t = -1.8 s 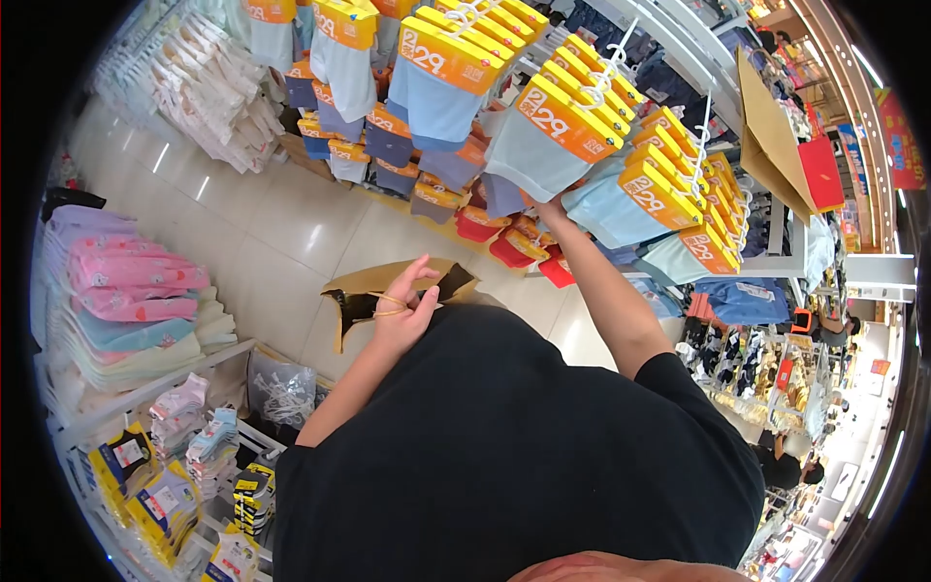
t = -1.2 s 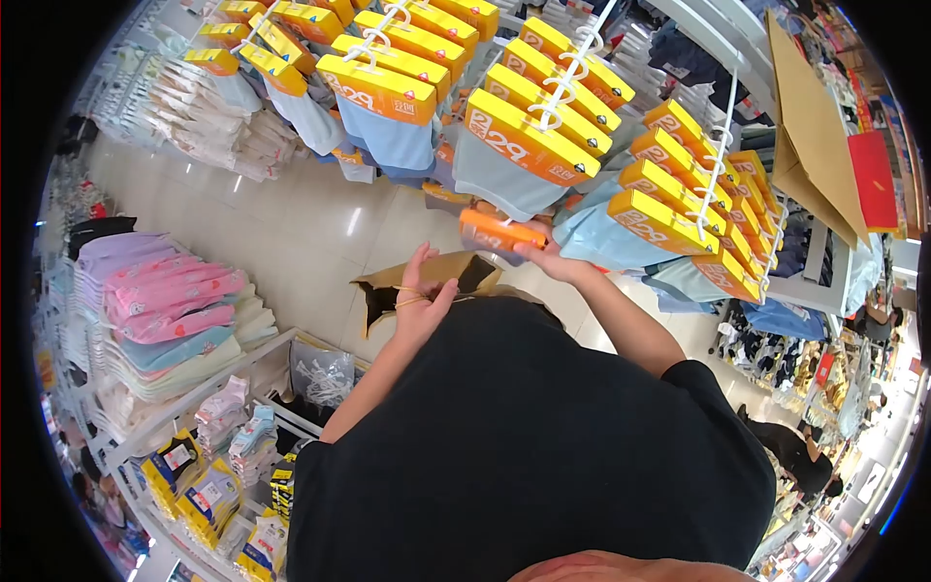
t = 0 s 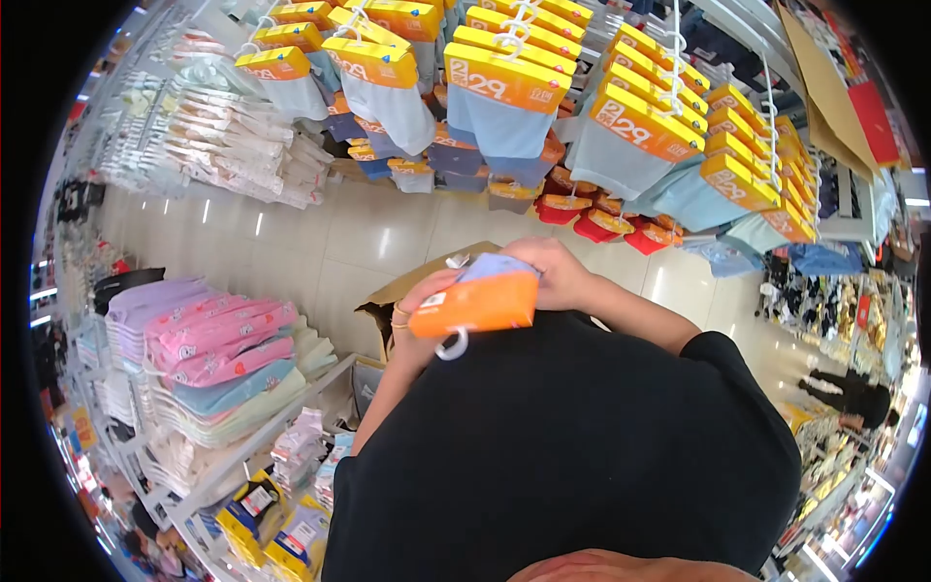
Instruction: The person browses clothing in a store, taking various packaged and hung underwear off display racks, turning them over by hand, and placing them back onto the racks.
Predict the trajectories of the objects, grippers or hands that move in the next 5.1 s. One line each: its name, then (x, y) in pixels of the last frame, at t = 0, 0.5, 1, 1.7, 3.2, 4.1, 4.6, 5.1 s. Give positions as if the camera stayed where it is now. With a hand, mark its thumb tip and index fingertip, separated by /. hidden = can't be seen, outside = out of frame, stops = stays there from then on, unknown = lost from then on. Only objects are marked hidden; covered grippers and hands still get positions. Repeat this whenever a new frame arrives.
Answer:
lavender underwear pack with orange header: (477, 295) (419, 275) (454, 270) (610, 281) (629, 190) hidden hidden hidden
left hand: (462, 315)/(452, 279) (374, 286)/(376, 265) (415, 284)/(416, 259) (502, 276)/(509, 248) (533, 212)/(529, 190) (473, 217)/(469, 194) (370, 223)/(372, 201) (351, 225)/(355, 204)
right hand: (503, 294)/(491, 266) (453, 311)/(453, 282) (502, 309)/(516, 280) (629, 289)/(633, 267) (627, 186)/(633, 166) (611, 195)/(621, 188) (523, 147)/(546, 129) (530, 167)/(550, 157)

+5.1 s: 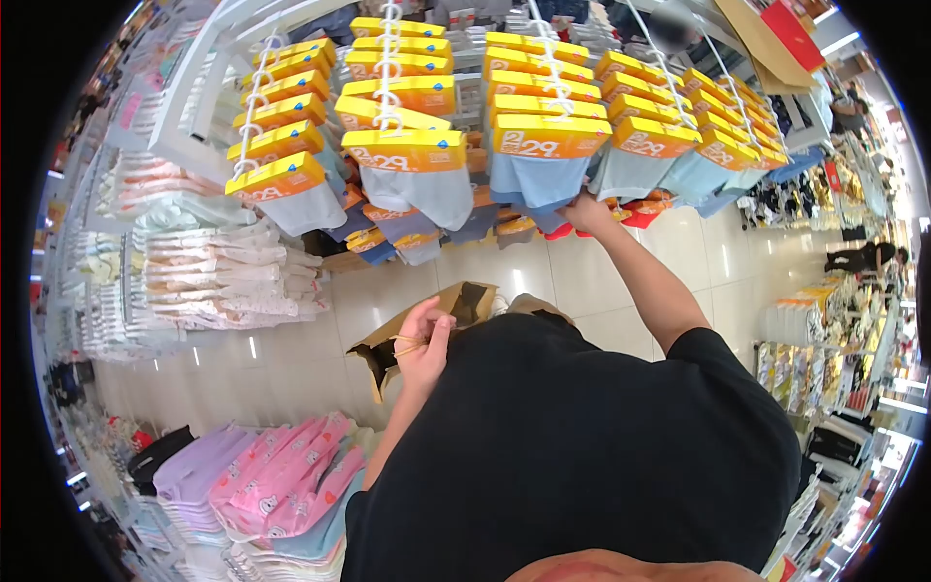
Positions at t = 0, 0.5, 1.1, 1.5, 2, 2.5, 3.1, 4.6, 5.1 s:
lavender underwear pack with orange header: (553, 217) (588, 259) (597, 284) (627, 212) (595, 185) (561, 195) hidden hidden hidden
blue underwear pack with yellow header: (544, 156) (544, 156) (544, 156) (544, 156) (544, 156) (544, 156) (544, 156) (513, 291) (484, 295)
left hand: (443, 320)/(436, 298) (518, 289)/(498, 248) (568, 286)/(567, 268) (549, 265)/(532, 216) (525, 266)/(502, 221) (525, 266)/(498, 225) (513, 275)/(477, 238) (494, 312)/(470, 284) (460, 318)/(443, 287)
right hand: (555, 201)/(564, 186) (603, 271)/(594, 257) (629, 285)/(635, 266) (637, 216)/(638, 201) (608, 199)/(608, 190) (570, 193)/(571, 182) (608, 178)/(624, 138) (549, 278)/(521, 242) (556, 319)/(536, 276)

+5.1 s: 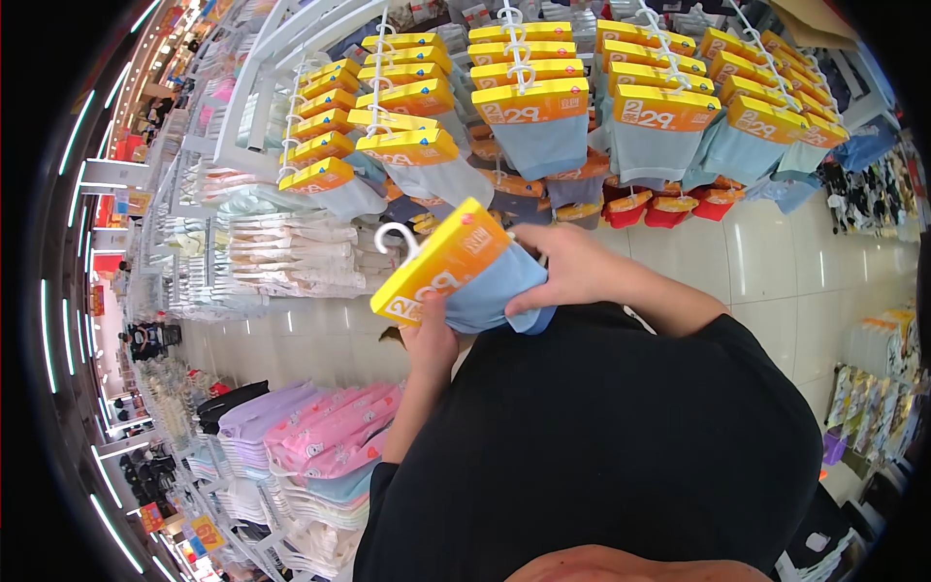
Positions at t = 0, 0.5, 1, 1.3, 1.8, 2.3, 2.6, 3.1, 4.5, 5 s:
blue underwear pack with yellow header: (464, 274) (563, 157) (540, 134) stops
pale blue underwear pack with yellow header: (422, 163) (422, 163) (422, 163) (422, 163) (410, 171) (407, 173) (404, 198) (385, 274) (407, 159) (413, 154)
left hand: (434, 292)/(427, 265) (463, 302)/(444, 264) (455, 308)/(433, 272) (438, 315)/(416, 280) (404, 322)/(385, 291) (394, 318)/(378, 288) (393, 317)/(375, 288) (411, 315)/(392, 286) (399, 309)/(388, 283) (381, 309)/(371, 285)
right hand: (517, 300)/(503, 257) (572, 141)/(578, 118) (559, 173)/(586, 147) (449, 187)/(460, 138) (403, 183)/(425, 157) (396, 182)/(403, 150) (399, 176)/(396, 163) (373, 251)/(367, 243) (437, 201)/(449, 191) (349, 223)/(353, 170)

